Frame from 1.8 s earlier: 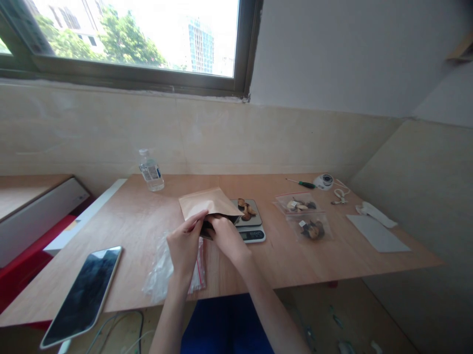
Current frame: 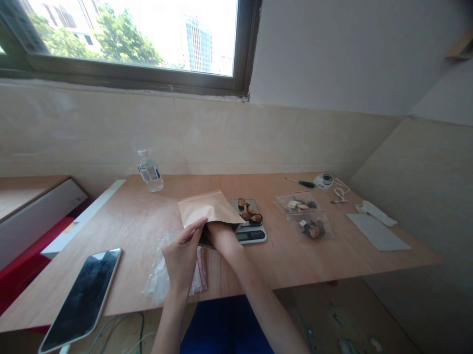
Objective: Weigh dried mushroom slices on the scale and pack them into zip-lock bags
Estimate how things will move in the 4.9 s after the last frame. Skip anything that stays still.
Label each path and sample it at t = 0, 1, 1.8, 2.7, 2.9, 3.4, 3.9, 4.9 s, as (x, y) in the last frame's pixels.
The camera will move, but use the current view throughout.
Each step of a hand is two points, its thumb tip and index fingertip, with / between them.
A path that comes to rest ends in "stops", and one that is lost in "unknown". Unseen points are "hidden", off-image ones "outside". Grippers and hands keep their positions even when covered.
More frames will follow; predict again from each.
brown paper pouch with red label: (209, 211) (206, 206) (206, 206) (206, 210) (207, 210) (206, 205) (203, 195) (200, 188)
clear zip-lock bag: (195, 269) (195, 269) (195, 269) (195, 269) (195, 269) (195, 269) (195, 269) (203, 235)
pale dried mushroom slice: hidden (214, 215) (238, 210) (233, 204) stops
left hand: (201, 227)/(203, 219) (197, 213)/(198, 207) (187, 204)/(188, 199) (195, 222)/(196, 215) (196, 222)/(198, 216) (193, 200)/(189, 193) (191, 202)/(175, 191) (201, 252)/(203, 237)

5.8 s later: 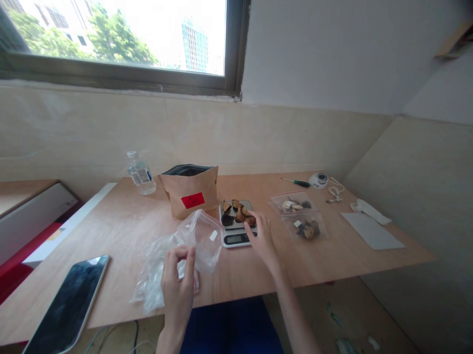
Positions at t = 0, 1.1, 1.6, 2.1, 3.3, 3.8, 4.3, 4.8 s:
clear zip-lock bag: (200, 242) (220, 247) (217, 243) (213, 244) (220, 248) (212, 252) (213, 243) (225, 255)
round brown mushroom slice: (251, 221) (255, 207) (238, 222) hidden hidden hidden hidden hidden
left hand: (193, 252)/(192, 257) (208, 249)/(210, 254) (205, 243)/(209, 238) (197, 247)/(202, 242) (205, 244)/(210, 239) (198, 246)/(204, 242) (200, 250)/(205, 244) (209, 244)/(206, 236)
right hand: (246, 225)/(247, 214) (248, 205)/(249, 199) (228, 223)/(227, 213) (228, 211)/(227, 201) (221, 211)/(218, 206) (211, 227)/(211, 220) (217, 250)/(228, 221) (242, 237)/(232, 239)

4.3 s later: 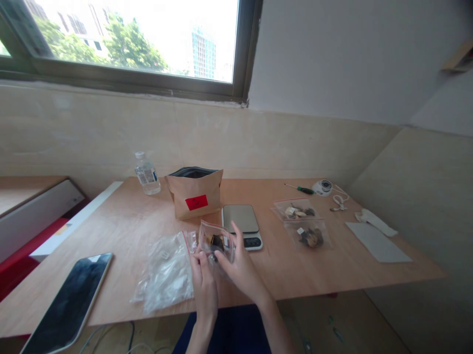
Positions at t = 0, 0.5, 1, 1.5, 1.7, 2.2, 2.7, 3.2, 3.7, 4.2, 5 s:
clear zip-lock bag: (217, 245) (226, 257) (230, 260) (234, 260) (232, 259) (234, 260) (235, 259) (234, 259) (234, 261) stops
left hand: (202, 252)/(206, 246) (211, 247)/(207, 238) (212, 244)/(214, 253) (213, 244)/(215, 252) (209, 244)/(213, 251) (210, 245)/(214, 249) (210, 245)/(212, 246) (210, 246)/(212, 246) (209, 246)/(212, 247) (211, 246)/(213, 248) (218, 248)/(219, 249)
right hand: (218, 253)/(230, 224) (244, 241)/(233, 243) (249, 246)/(243, 251) (255, 243)/(249, 248) (254, 245)/(250, 248) (259, 243)/(253, 243) (258, 244)/(256, 245) (258, 244)/(257, 245) (258, 244)/(257, 246) (255, 246)/(254, 246) (255, 247)/(254, 248)

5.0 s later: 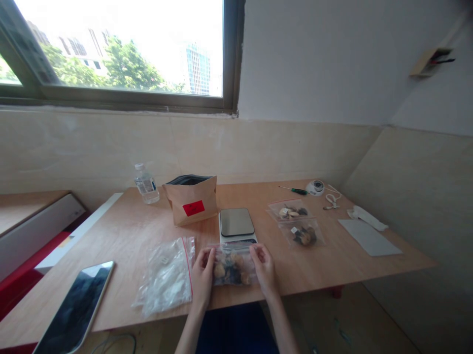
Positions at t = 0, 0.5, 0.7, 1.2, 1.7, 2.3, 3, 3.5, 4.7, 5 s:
left hand: (215, 250)/(217, 252) (213, 252)/(213, 253) (213, 251)/(214, 251) (213, 250)/(214, 253) (209, 250)/(210, 252) (210, 250)/(209, 250) (216, 251)/(217, 255) (216, 252)/(218, 252) (223, 254)/(225, 252) (229, 257)/(230, 255)
right hand: (251, 248)/(251, 249) (248, 249)/(247, 248) (249, 249)/(248, 249) (250, 247)/(250, 248) (247, 249)/(246, 248) (247, 248)/(247, 248) (248, 249)/(247, 249) (248, 249)/(247, 249) (247, 250)/(246, 243) (236, 252)/(235, 254)

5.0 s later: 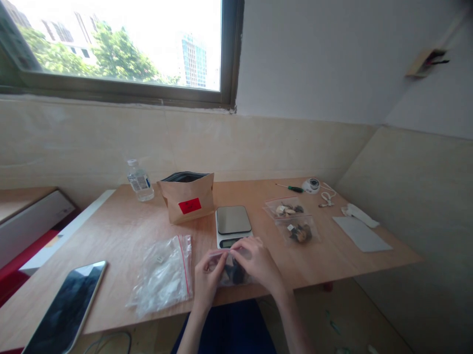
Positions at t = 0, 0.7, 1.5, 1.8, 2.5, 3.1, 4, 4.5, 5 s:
brown paper pouch with red label: (188, 197) (188, 197) (188, 197) (188, 197) (188, 197) (199, 218) (198, 223) (199, 219) (201, 215)
clear zip-lock bag: (233, 268) (231, 272) (279, 261) (297, 235) stops
small bunch of dried mushroom slices: hidden hidden hidden hidden hidden hidden hidden (205, 241) (241, 215)
left hand: (226, 255)/(227, 253) (224, 257)/(227, 257) (209, 245)/(222, 259) (199, 239)/(209, 245) (173, 173)/(164, 168) (189, 222)/(191, 218) (199, 240)/(206, 234) (197, 231)/(203, 225) (196, 214)/(199, 209)
right hand: (233, 250)/(233, 252) (237, 250)/(235, 258) (286, 242)/(279, 247) (310, 222)/(312, 211) (292, 238)/(289, 224) (201, 255)/(191, 251) unknown

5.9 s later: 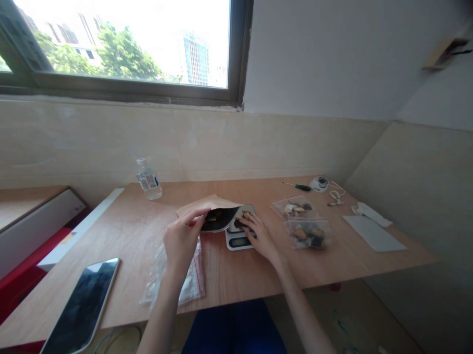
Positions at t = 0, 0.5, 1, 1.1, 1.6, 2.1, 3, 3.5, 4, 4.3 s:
small bunch of dried mushroom slices: hidden hidden hidden hidden (214, 238) (255, 218) (239, 213) (240, 213) (241, 210) (240, 208)
left hand: (204, 213)/(207, 210) (207, 218)/(210, 214) (204, 227)/(207, 223) (206, 227)/(209, 223) (205, 225)/(207, 220) (195, 212)/(196, 209) stops
right hand: (247, 229)/(239, 220) (222, 236)/(205, 229) (188, 227)/(188, 220) (198, 227)/(193, 222) (219, 237)/(203, 233) (251, 225)/(249, 213) (240, 217)/(234, 216) (241, 210)/(236, 209) (237, 213)/(239, 210) (239, 211)/(236, 204)

